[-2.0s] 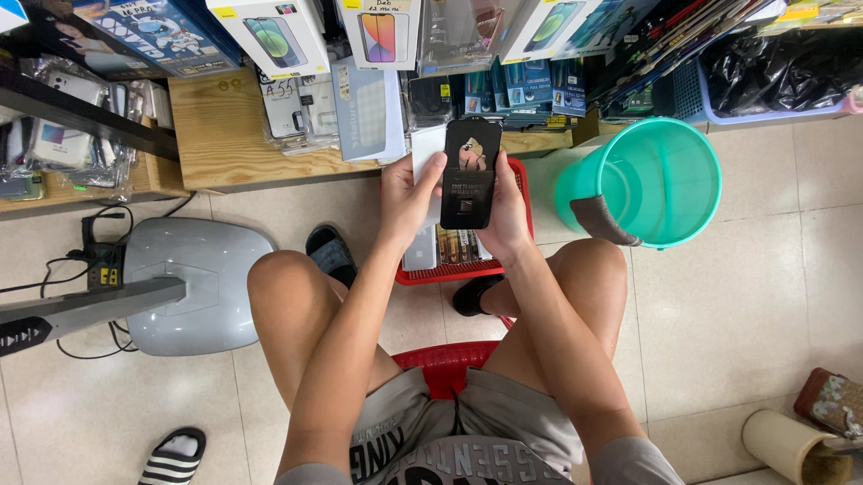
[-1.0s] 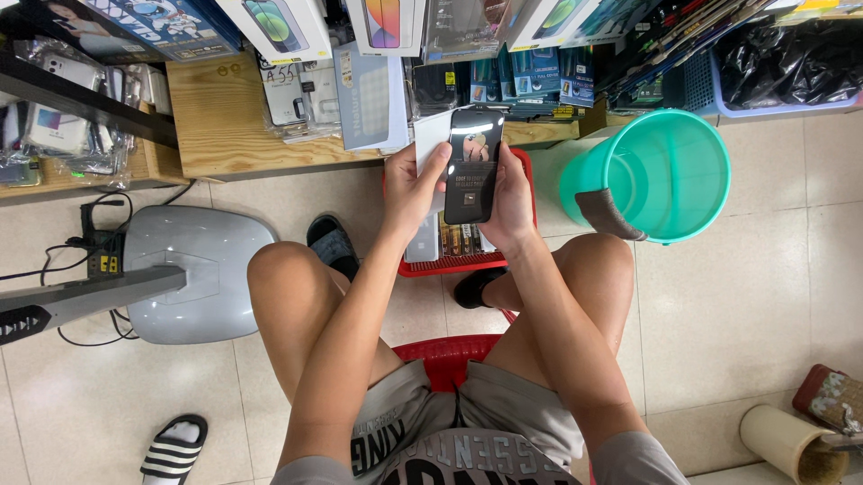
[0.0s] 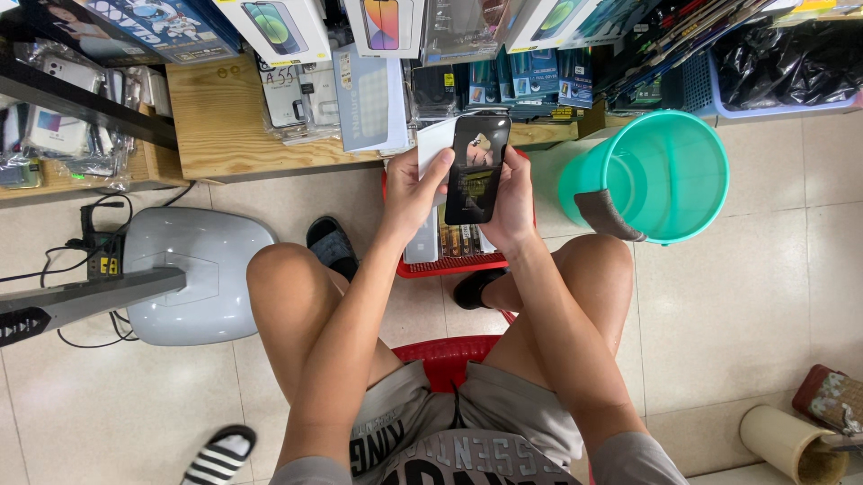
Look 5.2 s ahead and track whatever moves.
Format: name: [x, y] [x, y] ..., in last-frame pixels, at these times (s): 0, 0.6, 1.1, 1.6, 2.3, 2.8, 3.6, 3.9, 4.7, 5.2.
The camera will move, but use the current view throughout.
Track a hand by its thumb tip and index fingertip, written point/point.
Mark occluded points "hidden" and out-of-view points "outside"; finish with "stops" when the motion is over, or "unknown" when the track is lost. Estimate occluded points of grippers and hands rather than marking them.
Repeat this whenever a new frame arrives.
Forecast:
black printed screen protector: [476, 168] [469, 153] [461, 165] [481, 168] [502, 169] [497, 171] [520, 153] [534, 146] [512, 152] [477, 156]
white protective sleeve: [436, 158] [430, 140] [428, 140] [423, 163] [444, 165] [442, 168] [442, 175] [451, 172] [458, 167] [458, 172]
left hand: [451, 155]/[454, 172] [411, 137]/[435, 161] [444, 148]/[451, 145] [429, 136]/[437, 150] [452, 143]/[451, 165] [454, 152]/[460, 173] [447, 151]/[428, 126] [464, 167]/[457, 143] [472, 167]/[478, 163] [468, 167]/[463, 171]
right hand: [510, 143]/[461, 145] [486, 158]/[461, 148] [442, 182]/[493, 118] [466, 155]/[457, 147] [557, 146]/[484, 117] [541, 134]/[468, 136] [568, 145]/[505, 109] [579, 138]/[584, 103] [553, 132]/[584, 118] [521, 141]/[512, 117]

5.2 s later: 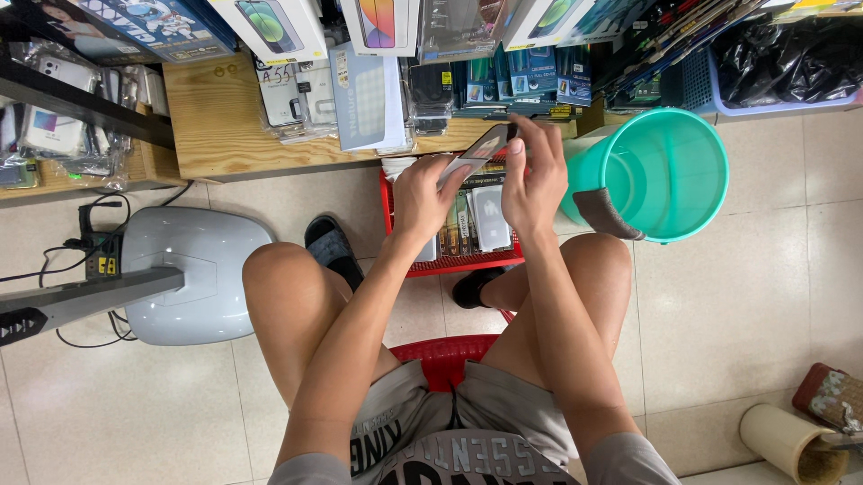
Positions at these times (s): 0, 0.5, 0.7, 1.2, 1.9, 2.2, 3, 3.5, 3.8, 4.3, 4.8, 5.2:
white protective sleeve: [456, 170] [458, 172] [453, 175] [457, 177] [421, 150] [451, 140] [491, 199] [481, 201] [487, 220] stops
white protective sleeve: [427, 244] [427, 244] [427, 244] [427, 244] [427, 244] [427, 244] hidden hidden hidden hidden [417, 158] [418, 188]
left hand: [466, 165]/[462, 169] [468, 162]/[458, 178] [461, 162]/[460, 174] [446, 142]/[468, 165] [399, 137]/[418, 118] [405, 139]/[409, 118] [438, 142]/[441, 128] [435, 143]/[441, 131] [426, 147]/[439, 134] [447, 145]/[449, 132] [466, 156]/[407, 120] [430, 139]/[399, 129]
right hand: [519, 139]/[511, 114] [495, 145]/[482, 141] [463, 162]/[465, 154] [461, 175]/[468, 154] [409, 200]/[439, 141] [443, 183]/[469, 142] [483, 232]/[507, 203] [471, 231]/[495, 203] [452, 219]/[460, 204] [435, 223]/[441, 215] [439, 197]/[446, 199] [439, 234]/[430, 198]

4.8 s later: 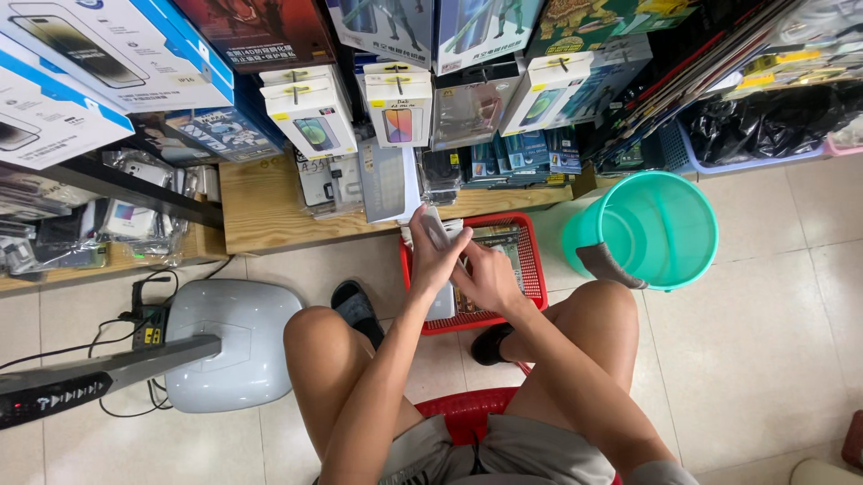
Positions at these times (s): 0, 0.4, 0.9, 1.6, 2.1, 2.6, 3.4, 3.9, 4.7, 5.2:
black printed screen protector: hidden hidden [457, 222] [488, 232] [508, 244] [555, 211] [483, 231] [477, 235] [485, 245] [484, 244]
white protective sleeve: [434, 233] [436, 256] [452, 235] [470, 239] [476, 255] [470, 242] [448, 227] [448, 230] [458, 243] [457, 241]
left hand: [475, 229]/[424, 202] [445, 217]/[417, 209] [475, 246]/[440, 207] [479, 263]/[467, 212] [503, 286]/[486, 224] [497, 274]/[466, 219] [452, 223]/[462, 234] [460, 225]/[453, 251] [471, 232]/[465, 257] [470, 232]/[464, 259]
right hand: [454, 264]/[460, 265] [455, 296]/[447, 265] [489, 246]/[484, 243] [516, 221]/[511, 225] [502, 280]/[493, 210] [581, 216]/[547, 174] [512, 218]/[481, 208] [503, 221]/[479, 211] [521, 207]/[484, 218] [519, 210]/[485, 213]

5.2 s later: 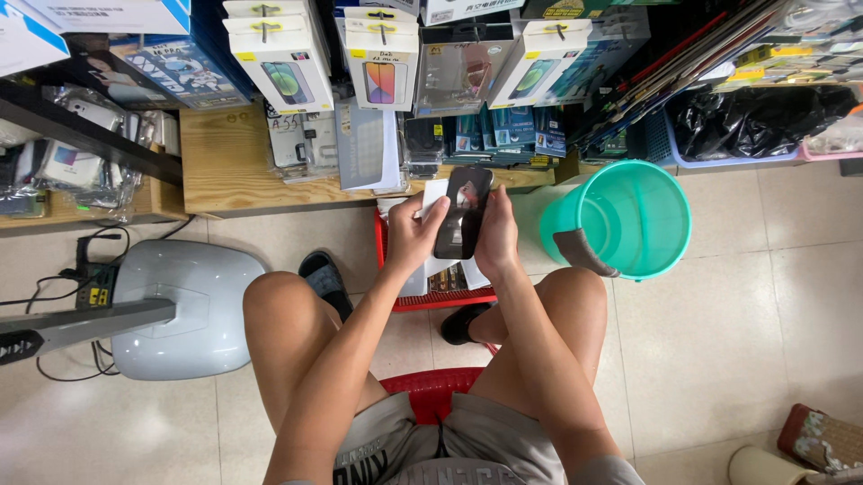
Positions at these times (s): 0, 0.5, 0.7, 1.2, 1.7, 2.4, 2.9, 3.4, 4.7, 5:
black printed screen protector: [462, 213] [451, 200] [452, 202] [455, 201] [449, 202] [444, 203] [460, 210] [482, 209] [513, 193] [509, 190]
white protective sleeve: [434, 206] [422, 202] [423, 206] [422, 206] [415, 202] [417, 196] [417, 202] [412, 205] [433, 208] [438, 214]
left hand: [449, 197]/[441, 226] [435, 188]/[428, 214] [440, 186]/[432, 215] [437, 187]/[431, 217] [425, 191]/[428, 213] [417, 193]/[417, 208] [420, 182]/[423, 195] [408, 180]/[413, 189] [441, 203]/[434, 192] [454, 210]/[446, 207]
right hand: [501, 179]/[466, 181] [477, 186]/[455, 179] [477, 187]/[454, 181] [481, 187]/[458, 178] [478, 192]/[448, 176] [423, 224]/[479, 166] [452, 205]/[455, 182] [526, 190]/[464, 170] [544, 185]/[560, 157] [538, 182]/[558, 164]

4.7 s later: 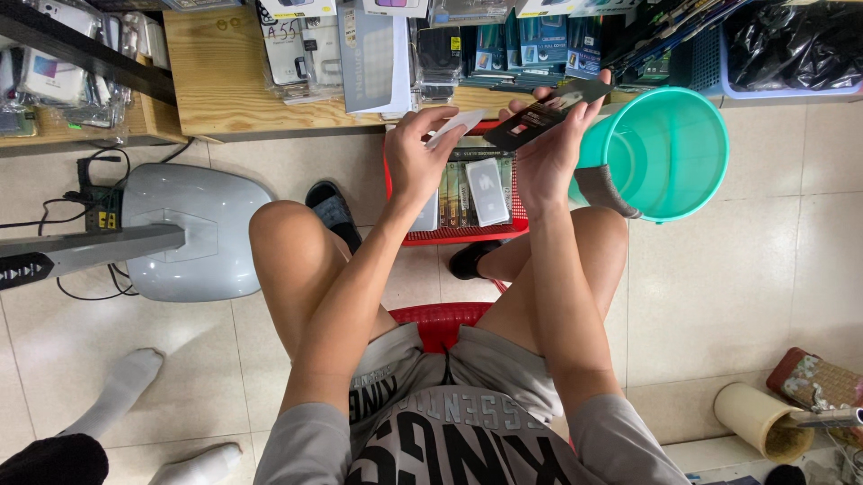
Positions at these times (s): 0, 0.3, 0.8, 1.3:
black printed screen protector: [545, 116] [539, 113] [499, 127] [474, 120]
left hand: [461, 127]/[454, 113] [475, 135]/[466, 131] [477, 135]/[470, 128] [469, 128]/[467, 126]
right hand: [584, 106]/[605, 73] [575, 103]/[601, 82] [529, 104]/[588, 82] [498, 113]/[493, 98]

